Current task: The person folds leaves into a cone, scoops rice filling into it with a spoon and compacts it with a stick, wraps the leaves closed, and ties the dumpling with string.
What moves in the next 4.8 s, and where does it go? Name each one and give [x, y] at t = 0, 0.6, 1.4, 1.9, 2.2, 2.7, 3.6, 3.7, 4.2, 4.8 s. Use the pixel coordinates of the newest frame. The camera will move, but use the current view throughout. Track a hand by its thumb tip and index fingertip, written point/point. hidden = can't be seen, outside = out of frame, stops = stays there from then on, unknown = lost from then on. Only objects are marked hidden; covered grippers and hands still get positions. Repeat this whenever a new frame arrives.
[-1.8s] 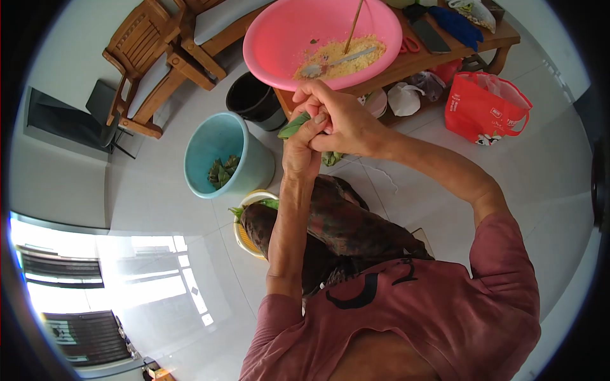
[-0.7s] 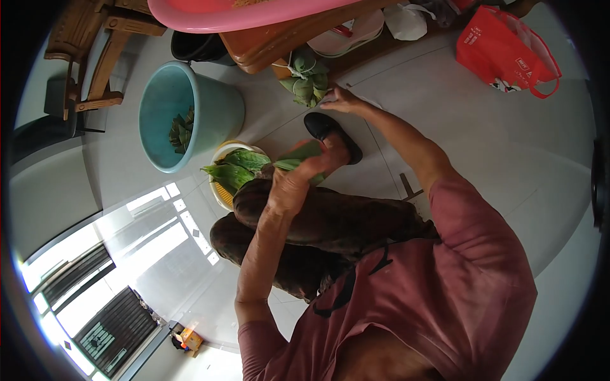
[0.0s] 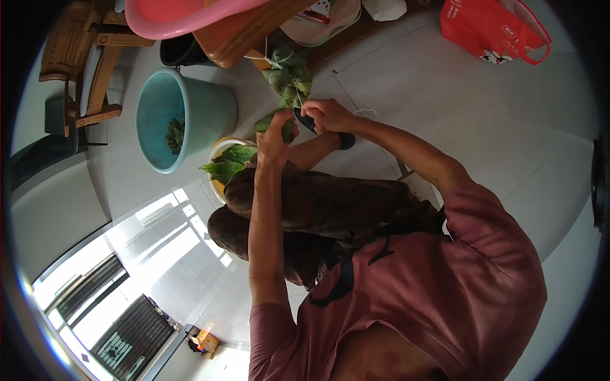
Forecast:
leaf-wrapped rice dumpling: [276, 126] [284, 122] [298, 107] [284, 106] [294, 113] [290, 114] [293, 114] [296, 114] [299, 116] [291, 115]
white string: [301, 102] [310, 109] [366, 133] [325, 111] [300, 99] [309, 112] [311, 123] [314, 124] [305, 116] [294, 106]
left hand: [288, 112]/[290, 111] [279, 103]/[286, 108] [289, 88]/[308, 93] [293, 95]/[303, 98] [282, 95]/[301, 98] [275, 99]/[296, 101] [304, 110]/[290, 110] [307, 111]/[293, 111] [311, 111]/[295, 111] [302, 108]/[293, 109]
right hand: [307, 112]/[306, 115] [316, 119]/[315, 119] [320, 149]/[316, 144] [291, 123]/[293, 123] [311, 97]/[312, 99] [293, 99]/[295, 102] [297, 112]/[290, 109] stops

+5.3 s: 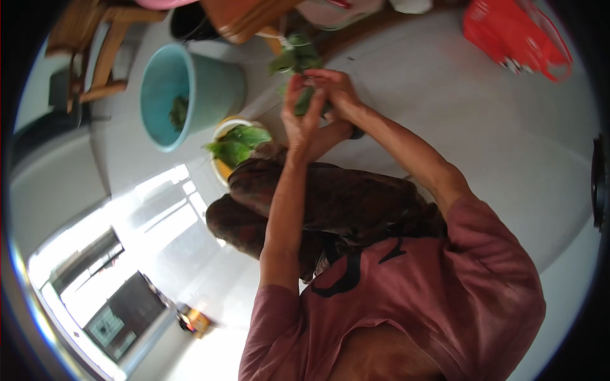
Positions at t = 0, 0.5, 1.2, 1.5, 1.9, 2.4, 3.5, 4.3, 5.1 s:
leaf-wrapped rice dumpling: [305, 100] [311, 98] [301, 103] [303, 102] [304, 100] [307, 98] [327, 92] [334, 83] [333, 87]
bunch of tied dumplings: [295, 57] [295, 57] [295, 57] [295, 57] [295, 57] [295, 57] [316, 63] [321, 54] [310, 62]
white string: hidden hidden [310, 91] [312, 90] [315, 98] [328, 84] [346, 111] [346, 104] [346, 116]
left hand: [320, 92]/[305, 77] [324, 99]/[306, 81] [286, 86]/[294, 84] [286, 85]/[296, 84] [290, 81]/[300, 82] [292, 81]/[303, 80] [323, 72]/[334, 77] [329, 67]/[341, 66] [326, 68]/[337, 78]
right hand: [315, 76]/[307, 74] [318, 79]/[307, 67] [318, 82]/[316, 87] [323, 80]/[319, 82] [334, 82]/[328, 72] [339, 71]/[334, 70] [350, 126]/[356, 127] [343, 137]/[345, 137] [333, 131]/[337, 142]

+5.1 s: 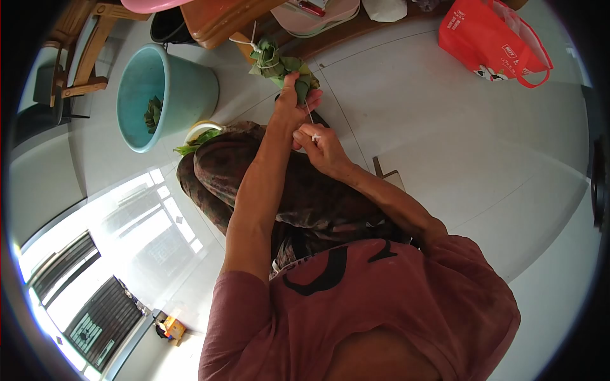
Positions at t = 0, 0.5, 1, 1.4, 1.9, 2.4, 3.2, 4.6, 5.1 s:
leaf-wrapped rice dumpling: [301, 90] [297, 98] [293, 110] [292, 106] [266, 116] [253, 118] [263, 104] [266, 112] [265, 112]
bunch of tied dumplings: [278, 63] [279, 65] [278, 67] [277, 68] [260, 73] [256, 57] [258, 55] [264, 70] [264, 69]
white string: [311, 118] [316, 119] [316, 121] [317, 130] [284, 122] [240, 96] [215, 123] [275, 116] [272, 103]
left hand: [295, 70]/[307, 81] [287, 82]/[306, 93] [286, 88]/[306, 94] [285, 88]/[303, 92] [261, 95]/[270, 100] [247, 101]/[254, 102] [275, 111]/[253, 101] [259, 96]/[273, 93] [257, 96]/[269, 94]
right hand: [297, 133]/[302, 145] [306, 153]/[316, 154] [315, 159]/[323, 158] [310, 165]/[319, 166] [284, 131]/[285, 134] [241, 93]/[236, 97] [218, 120]/[214, 122] [280, 112]/[276, 105] [276, 113]/[282, 109]

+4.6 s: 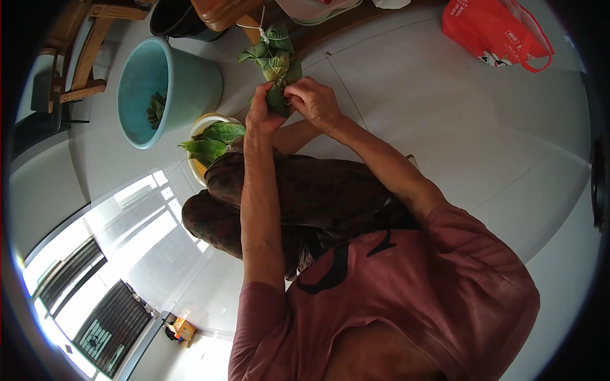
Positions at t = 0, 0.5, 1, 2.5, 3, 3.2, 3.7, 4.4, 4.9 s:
leaf-wrapped rice dumpling: [276, 99] [276, 98] [275, 98] [290, 91] [287, 71] stops
bunch of tied dumplings: [274, 56] [273, 55] [273, 54] [281, 53] [289, 46] stops
white string: [287, 101] [283, 89] [289, 87] [308, 117] [315, 106] [294, 93] [320, 57] [336, 64] [320, 80]
left hand: [269, 83]/[283, 80] [267, 83]/[280, 80] [272, 82]/[283, 83] [283, 75]/[292, 82] [314, 94]/[314, 98] [295, 102]/[286, 99] [344, 82]/[329, 67] [364, 92]/[351, 77] [358, 100]/[343, 87]
right hand: [292, 97]/[288, 90] [288, 99]/[293, 95] [292, 82]/[295, 86] [329, 143]/[325, 141] [333, 157]/[328, 153] [355, 113]/[356, 109] [390, 52]/[392, 53] [432, 35]/[430, 40] unknown

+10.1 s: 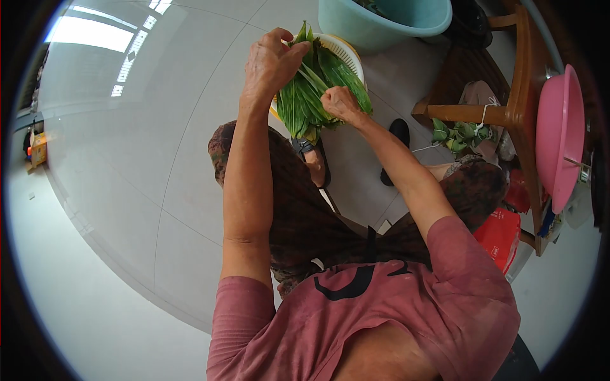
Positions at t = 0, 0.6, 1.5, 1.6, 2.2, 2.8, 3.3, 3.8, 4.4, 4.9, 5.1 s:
pair of light green bamboo leaves: [313, 81] [342, 50] [398, 27] [404, 27] [385, 40] [281, 13] [284, 9] outside outside [394, 4] [410, 13]
dark green bamboo leaf: [343, 78] [343, 78] [343, 78] [343, 78] [343, 78] [343, 78] [346, 75] outside [355, 1] [427, 49] [439, 60]
left hand: [307, 46]/[288, 39] [347, 41]/[338, 47] [385, 60]/[383, 53] [388, 61]/[386, 56] [386, 60]/[389, 55] [295, 12]/[292, 12] [296, 12]/[292, 10] [313, 21]/[317, 16] [341, 15]/[342, 13] [401, 61]/[402, 55] [414, 68]/[414, 61]
right hand: [326, 97]/[333, 101] [345, 91]/[351, 81] outside outside outside [356, 87]/[365, 80] [359, 79]/[363, 80] [398, 38]/[390, 23] [374, 36]/[374, 22] [439, 1]/outside [455, 11]/outside

